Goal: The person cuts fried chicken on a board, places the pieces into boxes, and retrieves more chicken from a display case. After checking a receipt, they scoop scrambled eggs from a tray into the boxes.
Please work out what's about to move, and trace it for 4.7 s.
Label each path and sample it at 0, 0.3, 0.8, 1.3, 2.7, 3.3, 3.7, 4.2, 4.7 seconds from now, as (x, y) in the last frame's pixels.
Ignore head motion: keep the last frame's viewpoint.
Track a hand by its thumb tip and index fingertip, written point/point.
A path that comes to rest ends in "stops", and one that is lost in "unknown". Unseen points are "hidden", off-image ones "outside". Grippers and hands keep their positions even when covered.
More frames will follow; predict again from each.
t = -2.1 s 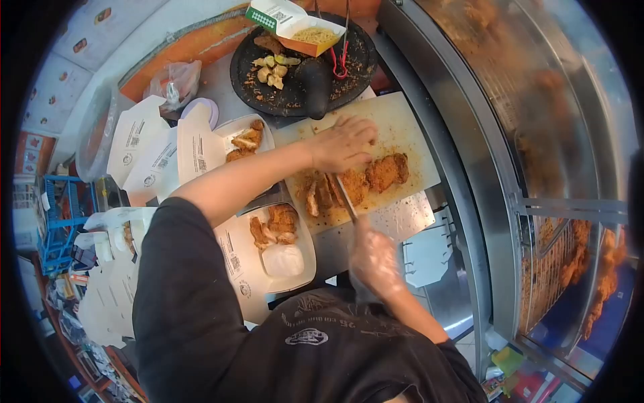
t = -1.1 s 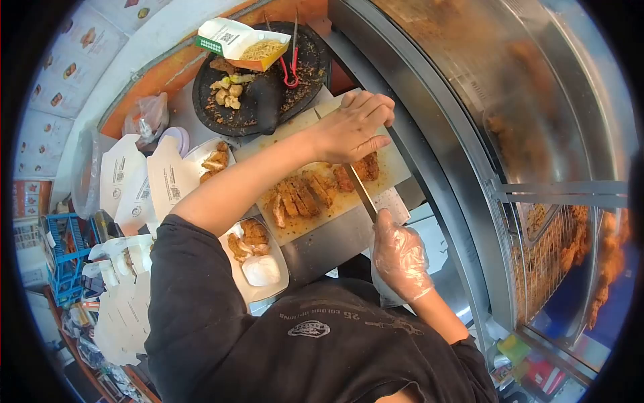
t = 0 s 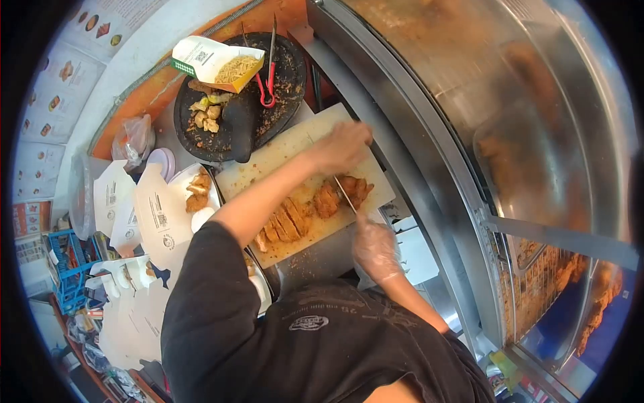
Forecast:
yellow-handled knife: (345, 194) (376, 200) (383, 179) (338, 168) (302, 165) stops
fried chicken piece: (340, 194) (340, 194) (340, 194) (340, 194) (134, 303) (122, 340) (111, 344) (131, 339) (131, 339)
orange and white takeout box: hidden hidden hidden hidden (148, 343) (148, 343) (150, 331) (153, 326) (149, 318)
left hand: (364, 155)/(365, 142) (400, 149)/(401, 136) (407, 132)/(406, 122) (288, 144)/(275, 120) (131, 402)/(121, 400) (147, 402)/outside (149, 381)/(144, 379) (145, 378)/(140, 376) (128, 382)/(128, 385)
right hand: (362, 231)/(364, 225) (393, 234)/(397, 226) (404, 211)/(406, 202) (365, 197)/(359, 178) (125, 371)/(116, 363) (126, 382)/(122, 380) (122, 377)/(121, 375) (109, 379)/(108, 376) (170, 292)/(174, 287)

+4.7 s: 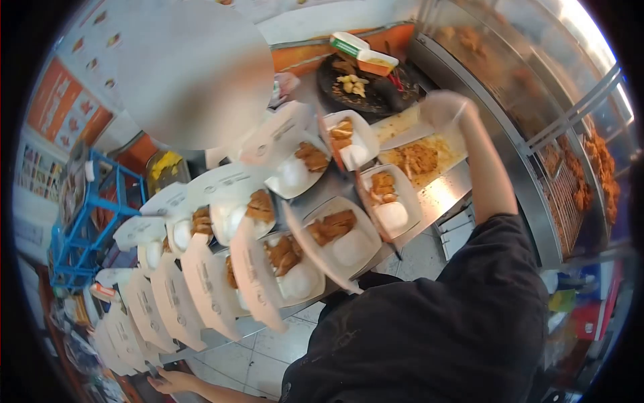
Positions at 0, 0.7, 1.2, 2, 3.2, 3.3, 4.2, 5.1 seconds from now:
sliced fried chicken cutlet: (415, 158) (406, 157) (274, 183) (132, 348) (130, 338) (130, 338) (130, 338) hidden
orange and white takeout box: (148, 310) (148, 310) (148, 310) (162, 340) (145, 335) (145, 335) (145, 335) hidden
left hand: (152, 369)/(149, 377) (167, 352)/(149, 359) outside (136, 378)/(128, 370) (122, 371)/(115, 361) (114, 374)/(107, 365) (156, 399)/(157, 394) (418, 397)/(420, 393)
right hand: (422, 124)/(428, 119) (424, 149)/(426, 142) (218, 287)/(205, 247) (121, 367)/(121, 359) (104, 339)/(105, 335) (95, 352)/(96, 347) outside (416, 383)/(423, 379)

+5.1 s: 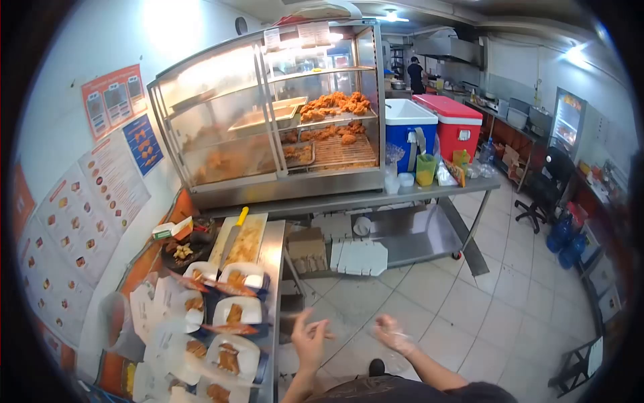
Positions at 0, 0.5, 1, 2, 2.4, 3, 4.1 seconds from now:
paper receipt: (342, 10) (342, 10) (377, 38) (401, 125) (402, 124) (403, 125) (385, 125)
left hand: (320, 320)/(328, 319) (359, 40)/(368, 46) (374, 40)/(376, 43) (401, 127)/(401, 119) (398, 122)/(399, 118) (398, 126)/(399, 120) (381, 127)/(378, 119)
right hand: (375, 329)/(377, 322) (427, 241)/(429, 243) (415, 209)/(419, 213) (405, 147)/(404, 147) (408, 145)/(408, 147) (409, 145)/(409, 148) (393, 143)/(393, 146)

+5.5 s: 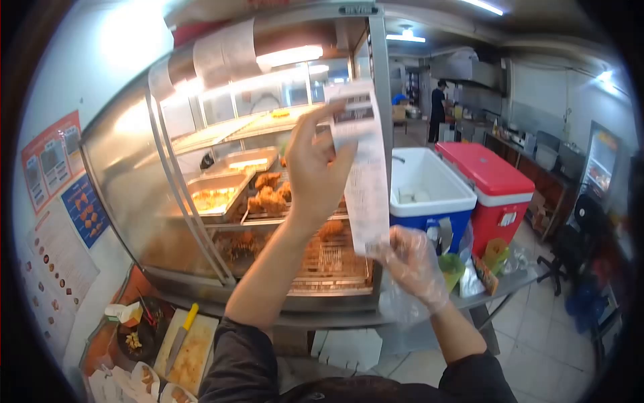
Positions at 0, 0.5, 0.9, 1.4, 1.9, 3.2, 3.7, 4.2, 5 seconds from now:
paper receipt: (362, 166) (371, 80) (362, 81) (352, 72) (355, 70) hidden hidden hidden hidden
left hand: (350, 140)/(341, 105) (361, 8)/outside (363, 9)/outside (364, 11)/outside (381, 22)/(373, 12) outside/(269, 378) unknown
right hand: (378, 246)/(378, 245) (384, 129)/(386, 141) (376, 128)/(379, 138) (395, 138)/(395, 152) (408, 201)/(406, 210) (320, 376)/(323, 379) unknown

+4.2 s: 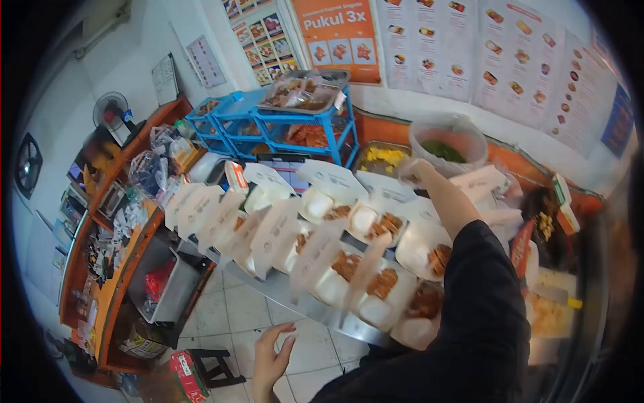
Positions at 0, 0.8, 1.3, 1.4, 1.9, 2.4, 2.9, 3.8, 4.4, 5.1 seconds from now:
metal tray of scrambled eggs: (383, 159) (381, 138) (391, 206) (371, 273) (350, 320) (351, 343) (365, 330) (377, 303) (504, 310) (477, 294)
small black scoop cup: hidden (371, 156) (371, 156) (371, 156) (359, 325) (379, 292) (372, 323) (374, 343) (483, 295) (555, 271)
left hand: (295, 340)/(294, 328) (278, 317)/(278, 306) (264, 275)/(290, 263) (278, 300)/(304, 289) (300, 359)/(310, 331) (306, 374)/(317, 353) (313, 356)/(336, 350) (341, 348)/(351, 335) (513, 349)/(516, 334) (500, 332)/(497, 315)
right hand: (401, 181)/(401, 179) (397, 141)/(399, 140) (434, 232)/(433, 226) (412, 306)/(415, 293) (328, 386)/(318, 364) (353, 369)/(352, 345) outside/(337, 381) outside/(367, 390) (538, 353)/(538, 335) (583, 303)/(587, 289)

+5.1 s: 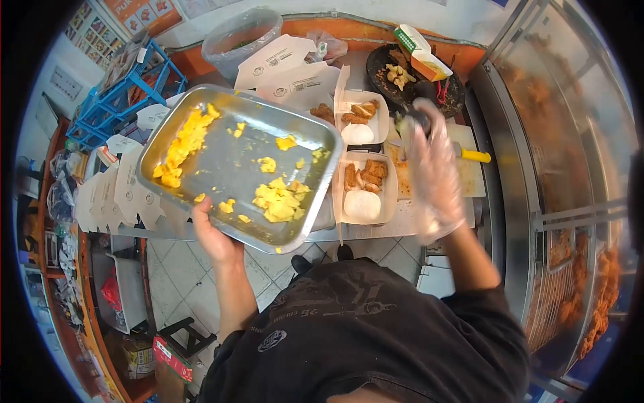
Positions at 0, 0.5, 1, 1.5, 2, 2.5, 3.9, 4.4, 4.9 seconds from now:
metal tray of scrambled eggs: (241, 166) (226, 173) (216, 182) (235, 175) (238, 171) (252, 156) (173, 202) (170, 199) (183, 183)
small black scoop cup: (416, 124) (293, 168) (257, 192) (257, 243) (258, 243) (388, 48) (190, 194) (186, 259) (214, 171)
left hand: (204, 198)/(214, 179) (211, 205)/(216, 186) (205, 211)/(214, 194) (212, 204)/(220, 189) (192, 193)/(213, 175) (192, 181)/(211, 164) (155, 224)/(166, 205) (153, 223)/(161, 208) (156, 203)/(168, 188)
right hand: (403, 137)/(412, 117) (316, 176)/(313, 146) (279, 201)/(260, 178) (263, 258)/(251, 232) (267, 263)/(259, 236) (386, 61)/(393, 43) (220, 208)/(198, 188) (206, 269)/(196, 252) (220, 185)/(219, 169)

